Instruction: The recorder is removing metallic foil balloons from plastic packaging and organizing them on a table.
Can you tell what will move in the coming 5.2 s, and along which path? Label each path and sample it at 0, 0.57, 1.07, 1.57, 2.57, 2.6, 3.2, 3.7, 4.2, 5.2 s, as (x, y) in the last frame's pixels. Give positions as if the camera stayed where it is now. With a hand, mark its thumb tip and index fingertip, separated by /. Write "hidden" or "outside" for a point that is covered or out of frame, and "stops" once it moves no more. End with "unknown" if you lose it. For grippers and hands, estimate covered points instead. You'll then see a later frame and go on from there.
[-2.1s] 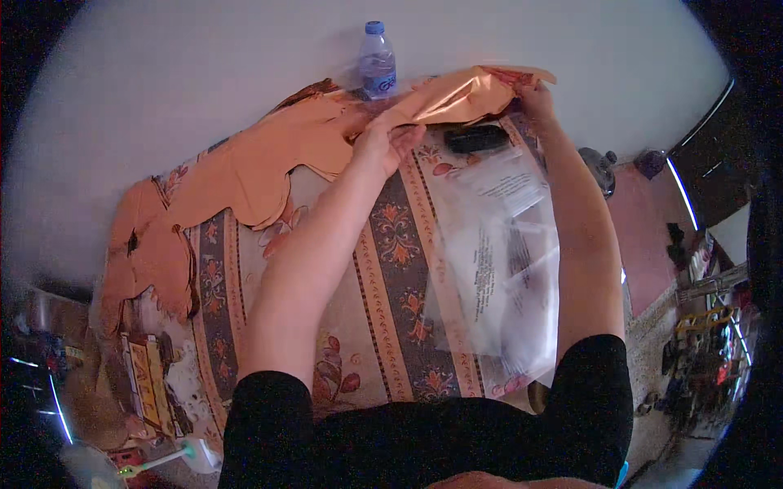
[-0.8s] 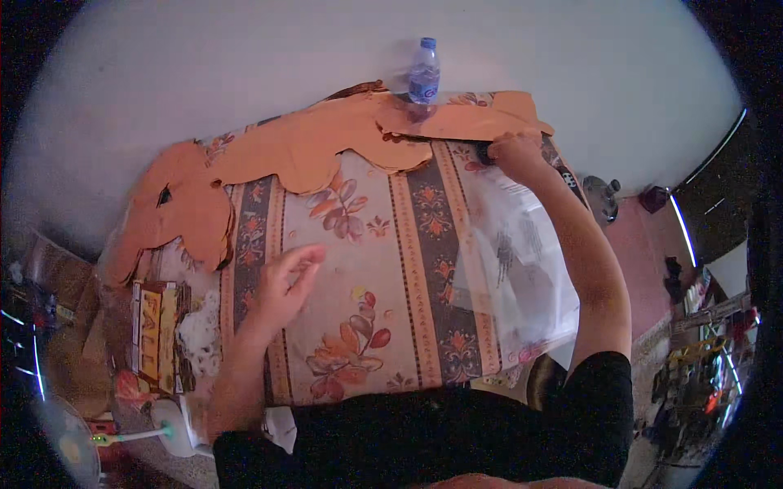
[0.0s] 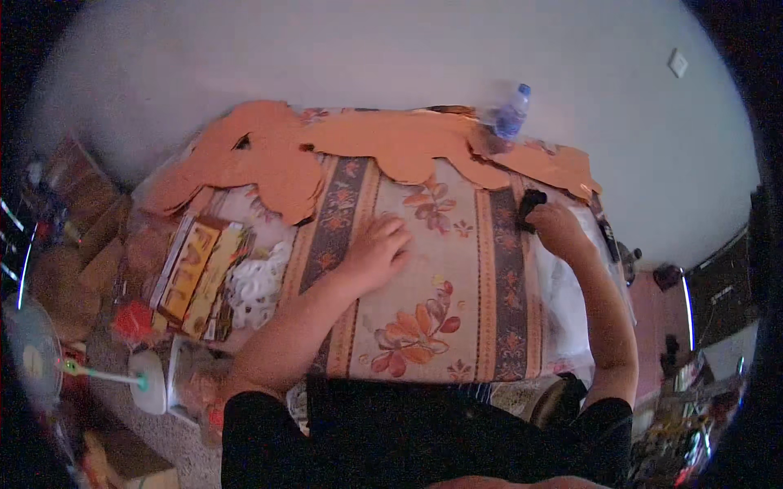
rose-gold foil A balloon: (251, 156) (251, 156) (249, 158) (254, 158) (409, 184) (410, 186) (401, 269) stops
left hand: (406, 255)/(407, 236) (319, 197)/(313, 196) (315, 195)/(316, 194) (313, 170)/(304, 169) (349, 216)/(341, 197) (350, 220)/(343, 198) (378, 344)/(366, 328) (291, 287)/(282, 275) (308, 371)/(304, 355) (286, 253)/(286, 234)
right hand: (541, 227)/(531, 224) (386, 246)/(376, 219) (377, 265)/(367, 236) (375, 255)/(368, 229) (470, 189)/(478, 156) (475, 188)/(485, 156) (442, 244)/(436, 202) (409, 314)/(400, 269) (411, 307)/(400, 265) (411, 307)/(402, 266)

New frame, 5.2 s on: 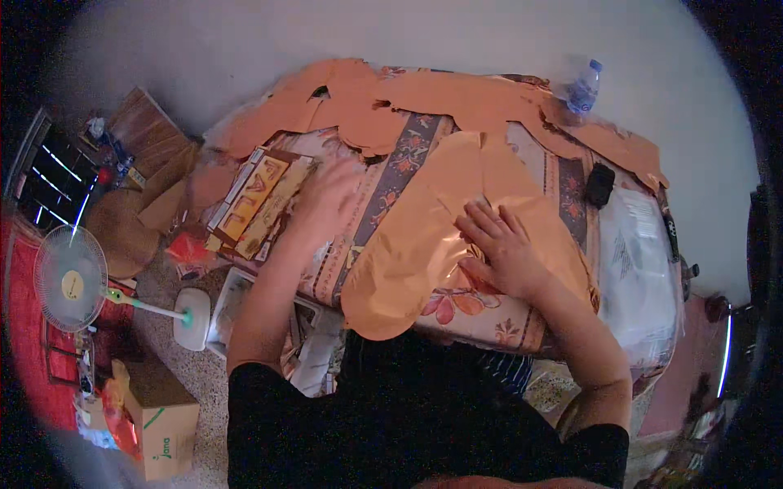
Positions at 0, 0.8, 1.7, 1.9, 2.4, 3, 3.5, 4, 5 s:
rose-gold foil A balloon: (459, 214) (467, 203) (484, 194) (488, 193) (482, 196) (401, 268) stops
rose-gold foil F balloon: (477, 100) (477, 100) (489, 98) (485, 102) (499, 93) (484, 183) (485, 219) (489, 228) (500, 213)
left hand: (351, 190)/(353, 172) (390, 150)/(390, 141) (461, 107)/(459, 102) (448, 116)/(446, 111) (455, 67)/(450, 71) (487, 270)/(489, 260) (436, 388)/(436, 377) (436, 357)/(445, 349) (441, 230)/(445, 193)
right hand: (468, 261)/(465, 218) (464, 272)/(460, 216) (458, 281)/(454, 233) (458, 280)/(454, 233) (457, 275)/(455, 228) (507, 204)/(503, 199) (541, 192)/(534, 187) (543, 216)/(544, 200) (487, 249)/(492, 203)

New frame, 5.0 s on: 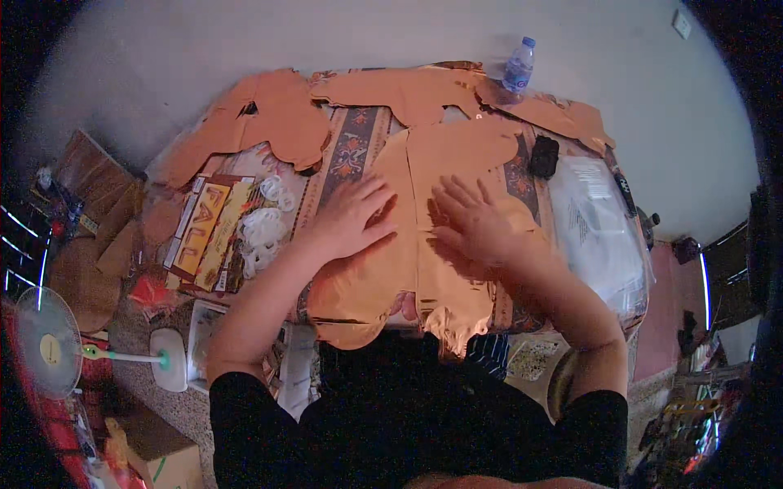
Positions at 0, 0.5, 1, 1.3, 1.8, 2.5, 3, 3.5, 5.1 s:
rose-gold foil L balloon: hidden hidden hidden (560, 114) (560, 114) (506, 95) (555, 94) (526, 96) (545, 58)
left hand: (391, 228)/(389, 191) (386, 232)/(386, 190) (400, 201)/(401, 175) (402, 206)/(400, 179) (402, 209)/(401, 181) (399, 213)/(398, 183) (396, 211)/(397, 181) stops
right hand: (441, 238)/(438, 192) (409, 261)/(409, 215) (405, 264)/(405, 214) (407, 262)/(406, 216) (496, 124)/(502, 115) (511, 98)/(523, 105) (547, 74)/(555, 79) (528, 97)/(537, 95) (592, 40)/(589, 29)

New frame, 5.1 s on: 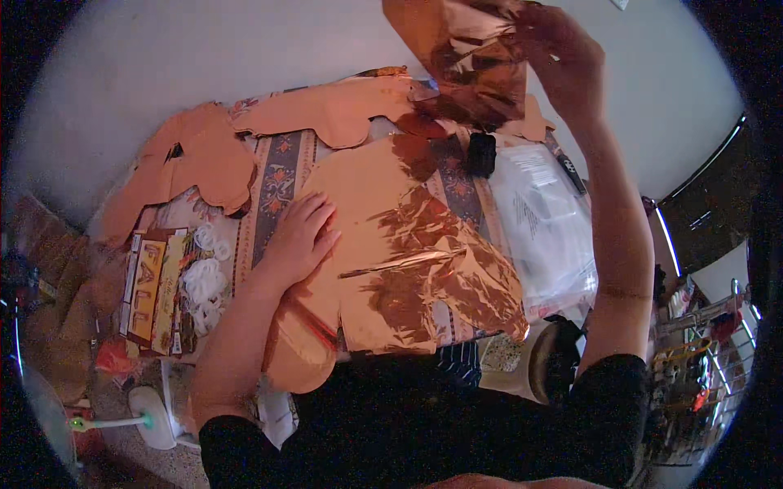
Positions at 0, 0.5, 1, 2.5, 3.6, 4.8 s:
rose-gold foil L balloon: (471, 55) (500, 73) (592, 65) (379, 241) (373, 266) (372, 264)
right hand: (524, 27)/(520, 15) outside unknown

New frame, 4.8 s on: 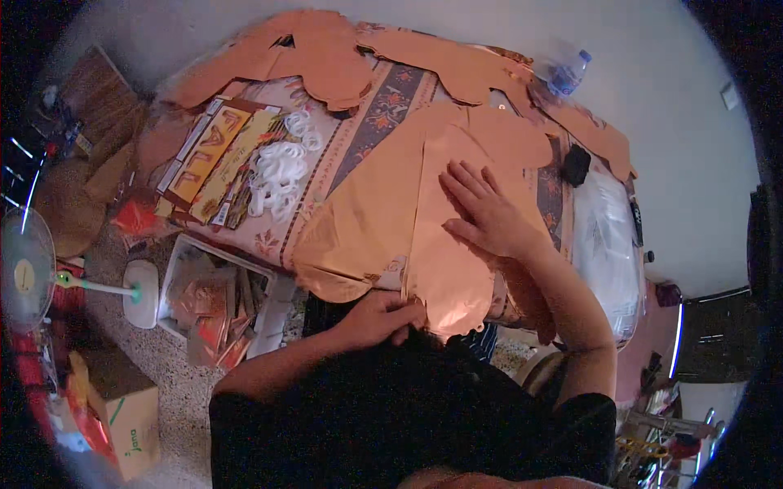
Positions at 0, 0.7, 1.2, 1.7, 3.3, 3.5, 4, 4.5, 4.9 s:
rose-gold foil L balloon: (450, 214) (447, 211) (446, 217) (446, 218) (455, 189) stops
left hand: (422, 309)/(418, 324) (408, 304)/(404, 326) (404, 302)/(399, 324) (401, 301)/(397, 321) (461, 142)/(466, 132) stops

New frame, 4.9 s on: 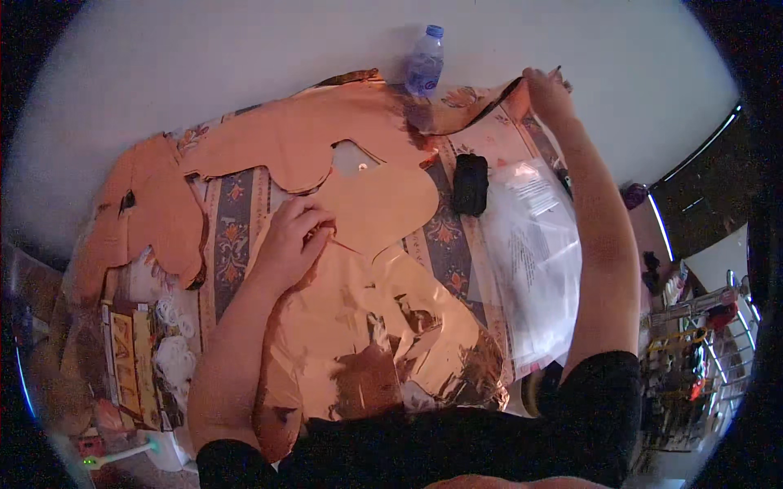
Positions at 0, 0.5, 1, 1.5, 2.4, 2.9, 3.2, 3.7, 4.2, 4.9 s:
stack of rose-gold foil L balloons: (487, 108) (544, 106) (593, 268) outside (455, 478) (499, 172) (548, 113) (499, 93) (472, 111) (476, 113)
rose-gold foil L balloon: (345, 284) (345, 284) (350, 288) (343, 293) (333, 305) (359, 265) stops
left hand: (327, 230)/(327, 218) (338, 234)/(335, 210) (331, 225)/(327, 211) (329, 244)/(328, 214) (325, 240)/(326, 224) (411, 222)/(380, 188) (416, 133)/(400, 126) (447, 110)/(433, 102) (410, 122)/(408, 123) (420, 117)/(416, 117)
right hand: (534, 91)/(531, 79) (589, 31)/(578, 19) (636, 102)/(628, 80) (605, 229)/(603, 202) (524, 244)/(505, 227) (541, 106)/(541, 59) (595, 68)/(587, 52) (531, 62)/(529, 60) (519, 105)/(508, 81) (518, 127)/(515, 117)

